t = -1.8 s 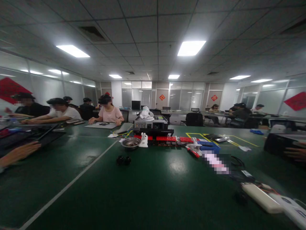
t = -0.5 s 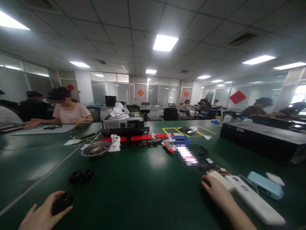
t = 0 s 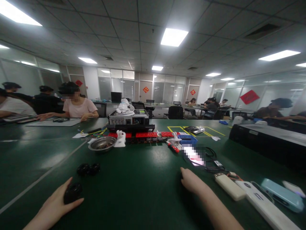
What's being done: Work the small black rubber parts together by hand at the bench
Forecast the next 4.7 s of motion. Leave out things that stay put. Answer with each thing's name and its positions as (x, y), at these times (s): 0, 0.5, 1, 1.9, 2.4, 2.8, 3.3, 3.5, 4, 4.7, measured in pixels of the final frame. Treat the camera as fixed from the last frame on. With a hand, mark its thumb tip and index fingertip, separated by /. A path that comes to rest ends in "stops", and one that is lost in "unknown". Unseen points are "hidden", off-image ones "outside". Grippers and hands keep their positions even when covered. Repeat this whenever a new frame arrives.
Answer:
round black rubber part: (185, 187) (151, 188) (156, 181) (154, 177) (153, 175) (149, 175) (151, 177) (149, 174) (152, 176) (153, 180)
left hand: (79, 195)/(71, 179) (96, 196)/(92, 174) (157, 179)/(156, 173) (157, 183)/(154, 167) (155, 179)/(152, 165) (145, 167)/(151, 171) (147, 168)/(152, 172) (152, 173)/(152, 171) (154, 183)/(152, 165) (155, 184)/(151, 166)
right hand: (183, 178)/(179, 171) (149, 179)/(150, 188) (155, 173)/(156, 185) (157, 168)/(154, 184) (156, 169)/(153, 181) (155, 172)/(154, 167) (154, 182)/(152, 172) (154, 179)/(156, 162) (156, 171)/(155, 170) (157, 168)/(155, 175)

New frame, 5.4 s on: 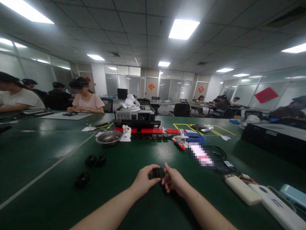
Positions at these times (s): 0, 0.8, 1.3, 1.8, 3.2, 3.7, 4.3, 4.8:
left hand: (159, 180)/(160, 169) (160, 180)/(160, 165) (158, 174)/(157, 168) (158, 172)/(158, 164) (159, 182)/(160, 171) (157, 173)/(157, 167) (156, 171)/(158, 171) (158, 180)/(159, 169)
right hand: (164, 164)/(161, 172) (164, 164)/(161, 174) (159, 173)/(160, 163) (161, 170)/(159, 167) (161, 167)/(161, 174) (159, 172)/(160, 161) (160, 178)/(157, 167) (160, 167)/(160, 174)

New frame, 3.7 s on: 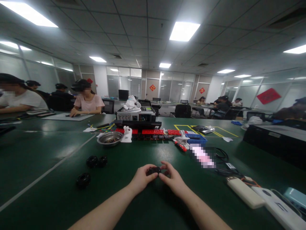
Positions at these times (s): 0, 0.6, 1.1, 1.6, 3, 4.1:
left hand: (158, 174)/(157, 168) (157, 172)/(159, 172) (159, 182)/(159, 170) (157, 171)/(158, 174) (159, 183)/(157, 171) (158, 173)/(157, 176)
right hand: (160, 174)/(161, 163) (161, 179)/(157, 168) (161, 168)/(161, 175) (160, 180)/(155, 170) (160, 171)/(161, 178) (160, 178)/(158, 173)

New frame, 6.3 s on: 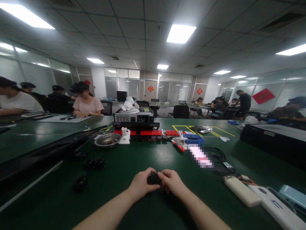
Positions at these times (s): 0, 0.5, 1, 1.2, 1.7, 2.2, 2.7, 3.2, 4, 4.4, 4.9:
left hand: (159, 187)/(157, 175) (157, 176)/(155, 173) (159, 186)/(156, 175) (157, 175)/(156, 177) (157, 185)/(154, 174) (158, 177)/(154, 175) (159, 187)/(156, 175) (157, 177)/(154, 175) (158, 180)/(154, 177) (159, 189)/(155, 175) (158, 180)/(154, 176)
right hand: (158, 173)/(159, 179) (160, 177)/(158, 161) (158, 175)/(157, 177) (158, 179)/(154, 167) (159, 172)/(159, 180) (158, 175)/(156, 169) (158, 176)/(158, 178) (158, 174)/(157, 172) (160, 179)/(157, 167) (158, 174)/(159, 182) (159, 172)/(156, 171)

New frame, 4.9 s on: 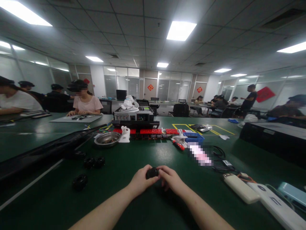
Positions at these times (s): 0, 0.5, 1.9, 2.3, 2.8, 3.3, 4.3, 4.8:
left hand: (158, 178)/(154, 174) (159, 179)/(157, 177) (158, 184)/(154, 175) (157, 175)/(157, 176) (159, 184)/(157, 176) (156, 173)/(154, 175) (157, 173)/(155, 174) (159, 181)/(157, 172)
right hand: (159, 170)/(156, 169) (158, 177)/(154, 170) (159, 170)/(160, 180) (158, 179)/(154, 171) (159, 170)/(159, 178) (157, 181)/(156, 167) (158, 175)/(156, 167) (157, 171)/(158, 176)

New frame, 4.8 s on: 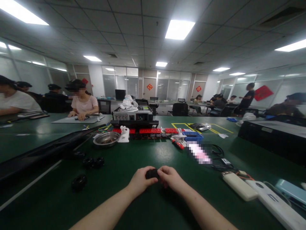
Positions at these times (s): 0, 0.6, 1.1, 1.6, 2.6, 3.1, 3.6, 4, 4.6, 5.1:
left hand: (158, 180)/(157, 171) (158, 181)/(156, 171) (155, 171)/(155, 174) (157, 178)/(155, 170) (158, 181)/(156, 171) (156, 172)/(154, 173) (159, 183)/(158, 172) (156, 173)/(155, 171) (154, 169)/(155, 173) (157, 177)/(156, 170)
right hand: (157, 170)/(158, 175) (160, 165)/(159, 175) (156, 178)/(154, 170) (159, 166)/(159, 176) (160, 165)/(160, 178) (157, 176)/(156, 167) (158, 169)/(159, 176) (159, 169)/(158, 165) (158, 175)/(154, 168) (160, 165)/(158, 179)

